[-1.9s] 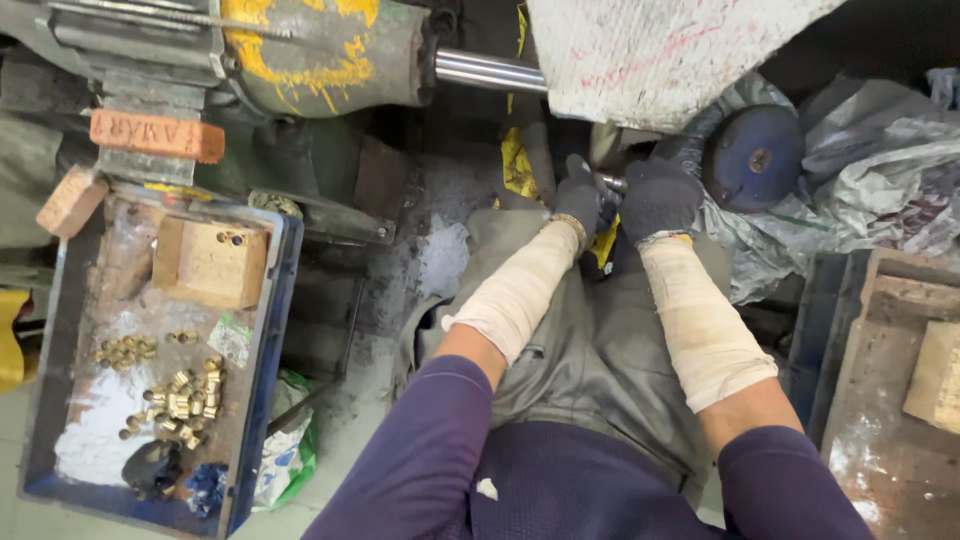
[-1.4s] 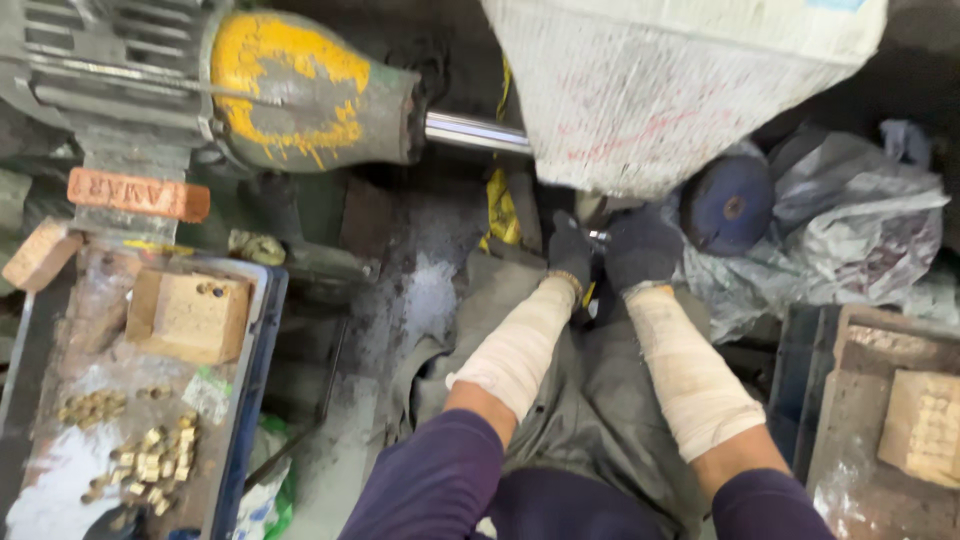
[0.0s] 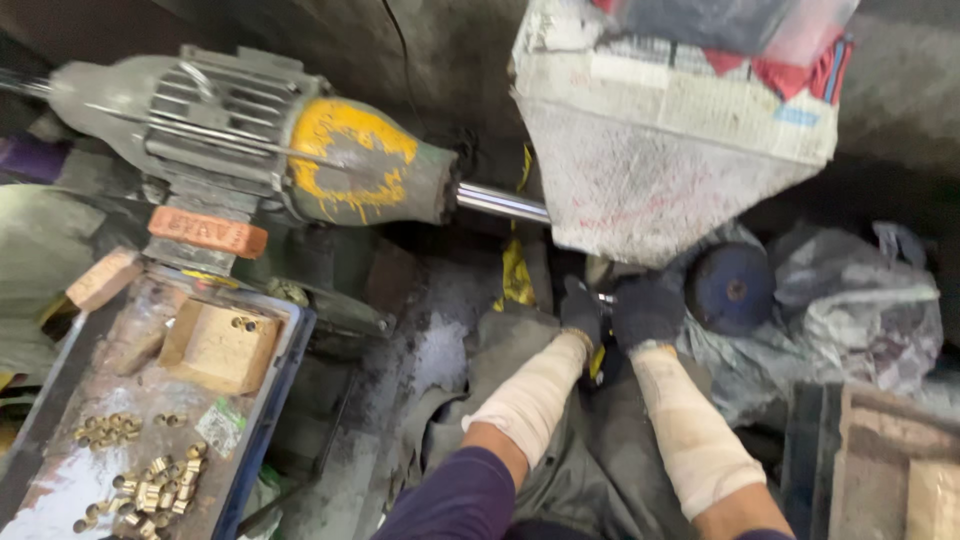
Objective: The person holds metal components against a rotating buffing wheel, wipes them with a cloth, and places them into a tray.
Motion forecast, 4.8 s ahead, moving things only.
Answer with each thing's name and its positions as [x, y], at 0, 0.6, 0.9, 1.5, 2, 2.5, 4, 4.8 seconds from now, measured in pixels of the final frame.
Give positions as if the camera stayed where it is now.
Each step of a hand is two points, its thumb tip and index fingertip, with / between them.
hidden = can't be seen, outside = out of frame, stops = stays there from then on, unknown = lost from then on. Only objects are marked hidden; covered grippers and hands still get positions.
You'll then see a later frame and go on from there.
wooden-handled holding tool: [615, 300] [612, 313] [613, 314] [615, 312] [619, 316] [617, 313] [601, 401] [580, 497]
small brass cap: [603, 297] [600, 308] [600, 310] [602, 308] [606, 312] [604, 310] [605, 374] [606, 448]
left hand: [569, 273]/[603, 294] [567, 288]/[604, 308] [586, 288]/[600, 301] [570, 285]/[604, 309] [573, 288]/[601, 311] [570, 286]/[604, 308] [613, 339]/[609, 355] [630, 409]/[626, 417]
right hand: [621, 295]/[625, 295] [623, 304]/[627, 310] [624, 306]/[629, 310] [618, 310]/[623, 312] [622, 311]/[627, 312] [619, 312]/[625, 311] [576, 418]/[608, 378] [561, 480]/[543, 460]

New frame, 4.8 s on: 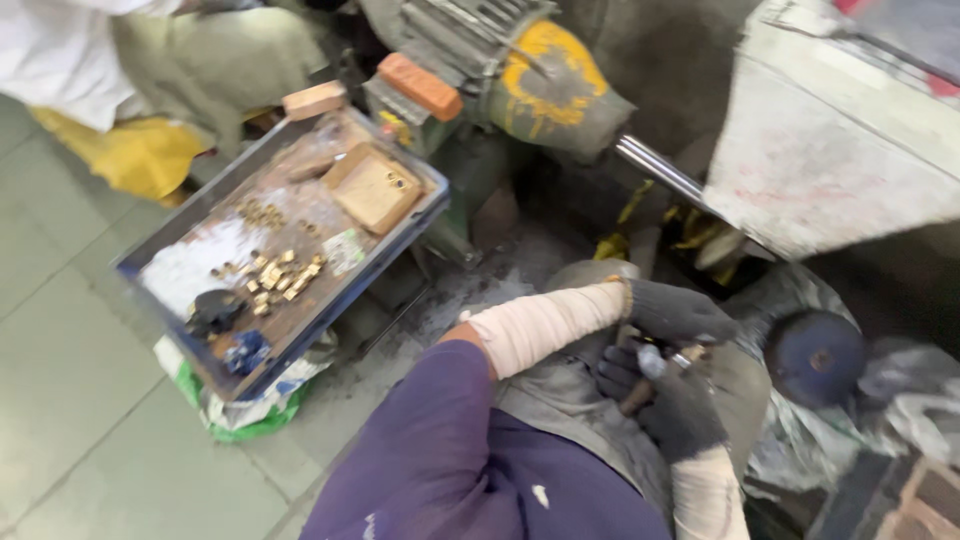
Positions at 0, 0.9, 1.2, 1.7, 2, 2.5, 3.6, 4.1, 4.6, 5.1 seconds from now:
wooden-handled holding tool: [648, 387] [685, 357] [729, 312] [720, 300] [718, 303] [717, 301] [718, 302] [723, 297] [716, 304] [716, 303]
small brass cap: [691, 355] [705, 338] [716, 289] [708, 289] stops
left hand: [730, 333]/[712, 350] [724, 319]/[728, 321] [717, 275]/[716, 285] [693, 265]/[713, 295] [690, 269]/[715, 299] [684, 267]/[702, 295] [683, 265]/[704, 299] [687, 261]/[716, 295] [681, 271]/[698, 290] [684, 269]/[711, 294]
right hand: [649, 353]/[630, 344] [661, 345]/[655, 335] [720, 311]/[725, 310] [735, 294]/[736, 301] [735, 299]/[736, 303] [732, 301]/[733, 306] [736, 295]/[737, 299] [737, 289]/[738, 296] [737, 298]/[737, 304] [742, 297]/[738, 302]

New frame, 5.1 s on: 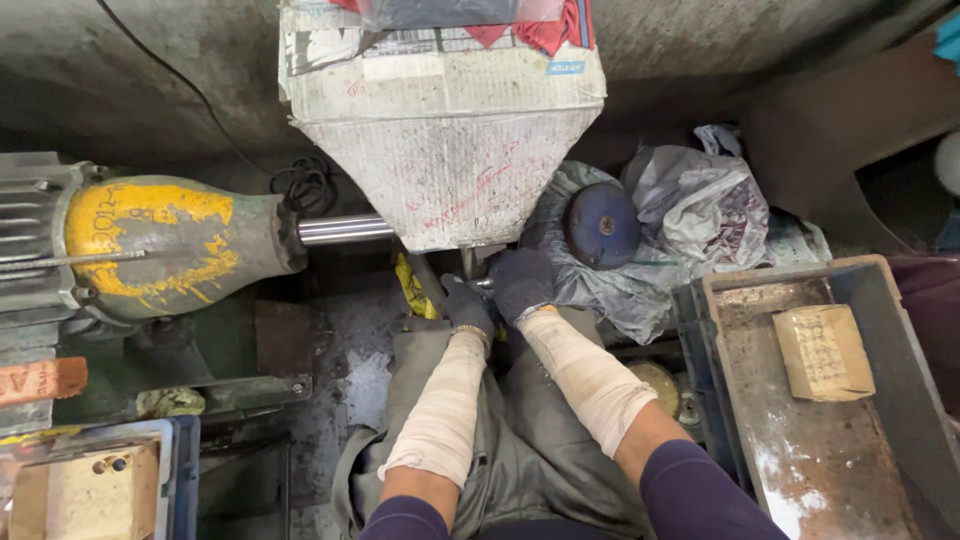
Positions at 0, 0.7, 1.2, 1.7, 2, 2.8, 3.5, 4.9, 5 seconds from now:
wooden-handled holding tool: [492, 285] [497, 285] [497, 285] [501, 330] [514, 489] [520, 536] outside [25, 512] [18, 525]
small brass cap: [478, 282] [484, 283] [481, 282] [485, 297] [507, 394] [538, 437] [364, 445] [72, 487] [72, 487]
left hand: [448, 274]/[484, 275] [450, 272]/[487, 269] [448, 274]/[485, 279] [472, 290]/[481, 289] [511, 401]/[521, 372] [495, 478]/[488, 438] outside/[343, 522] outside outside
right hand: [501, 273]/[503, 275] [503, 277]/[505, 278] [502, 277]/[504, 278] [489, 350]/[494, 338] [494, 524]/[479, 509] outside/[459, 534] outside [353, 473]/[339, 444] [354, 473]/[341, 446]

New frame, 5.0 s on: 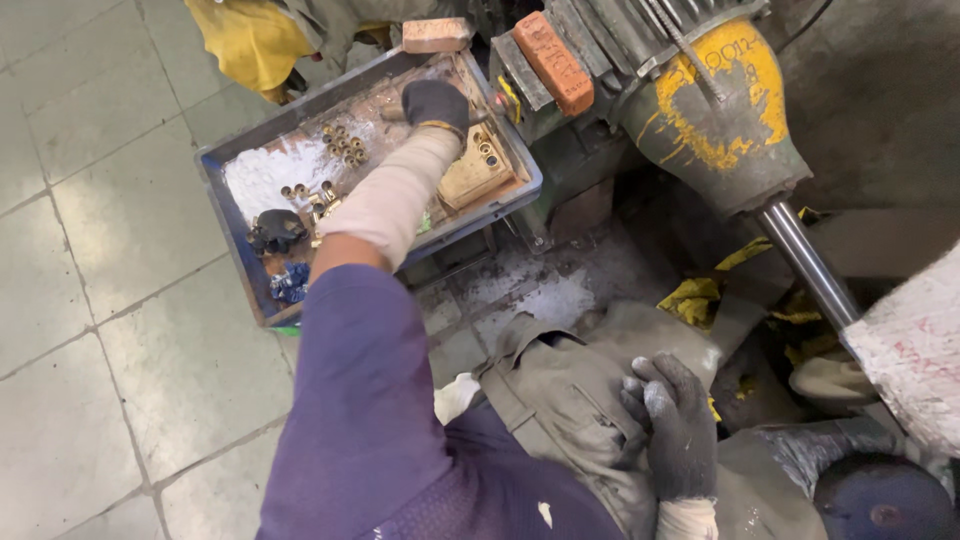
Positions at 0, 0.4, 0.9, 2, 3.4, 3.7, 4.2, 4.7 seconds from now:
orange polishing compound bar: [554, 62] [554, 62] [554, 62] [554, 62] [784, 378] [822, 430] [797, 411] [761, 433]
wooden-handled holding tool: [470, 118] [458, 155] [468, 142] [437, 220] [413, 191] [413, 178] stops
left hand: [455, 115]/[446, 115] [470, 147]/[442, 154] [455, 137]/[447, 141] [454, 228]/[432, 221] [438, 214]/[426, 204] [440, 195]/[430, 192] [426, 188]/[417, 180] [434, 195]/[425, 183]
right hand: [657, 390]/[657, 361] [656, 399]/[659, 369] [660, 401]/[662, 370] [631, 237]/[650, 210] [811, 415]/[786, 366] [834, 443]/[830, 422] [802, 416]/[798, 401] [761, 437]/[746, 413]

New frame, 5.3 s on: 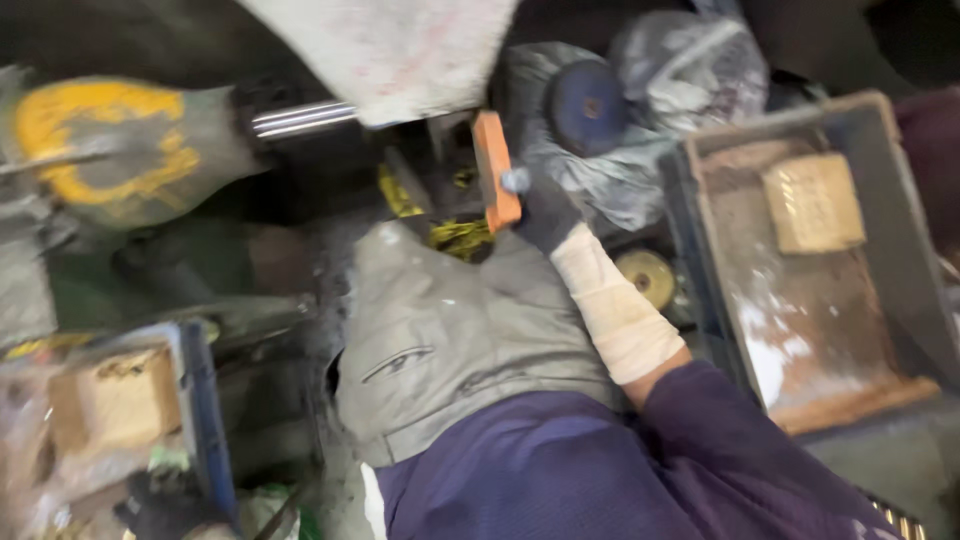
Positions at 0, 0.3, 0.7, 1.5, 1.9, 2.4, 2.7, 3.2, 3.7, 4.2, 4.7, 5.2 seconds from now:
orange polishing compound bar: [495, 170] [697, 141] [703, 152] [708, 175] stops
wooden-handled holding tool: hidden hidden hidden [631, 355] [626, 367] [640, 371] [657, 374] [530, 281] [461, 358] [448, 355] [467, 305] [500, 286]
left hand: [154, 457]/[139, 461] [210, 396]/[195, 402] [314, 337]/[293, 334] [476, 333]/[464, 304] [470, 324]/[456, 297] [436, 306]/[417, 282] [418, 303]/[397, 282] [419, 296]/[397, 275] [442, 293]/[420, 272] [433, 286]/[410, 265] [420, 297]/[394, 276] [318, 313]/[305, 303]
right hand: [515, 178]/[499, 175] [678, 140]/[717, 128] [647, 173]/[666, 159] [618, 368]/[626, 352] [614, 384]/[621, 367] [630, 383]/[635, 366] [652, 397]/[656, 383] [519, 306]/[504, 271] [460, 394]/[446, 363] [439, 387]/[430, 345] [468, 340]/[436, 296] [477, 315]/[471, 303]

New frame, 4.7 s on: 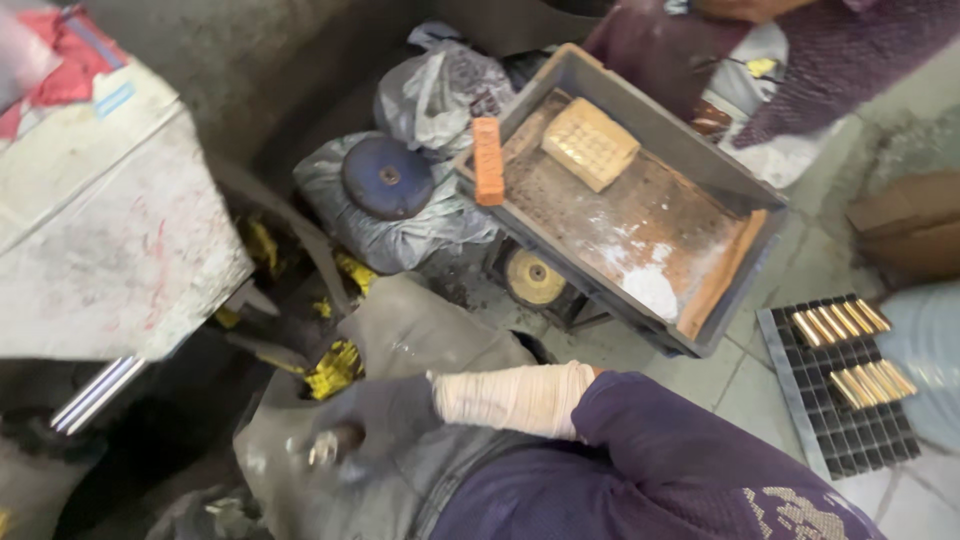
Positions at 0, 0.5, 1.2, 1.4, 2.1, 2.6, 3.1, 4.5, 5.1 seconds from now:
wooden-handled holding tool: [339, 441] [362, 398] [327, 392] [322, 407] [316, 417] [284, 536] [354, 444] [312, 296] [300, 298]
small brass cap: hidden hidden hidden hidden hidden outside [343, 446] [299, 309] [288, 311]
left hand: [302, 458]/[266, 458] outside outside outside outside outside/[255, 532] [264, 497]/[221, 488] [279, 318]/[306, 318] [263, 321]/[290, 323]
right hand: [357, 474]/[307, 454] [360, 436]/[349, 430] [334, 425]/[322, 413] [327, 437]/[320, 429] [310, 450]/[305, 433] outside/[260, 533] [343, 474]/[325, 446] [297, 296]/[298, 296] [295, 295]/[294, 295]

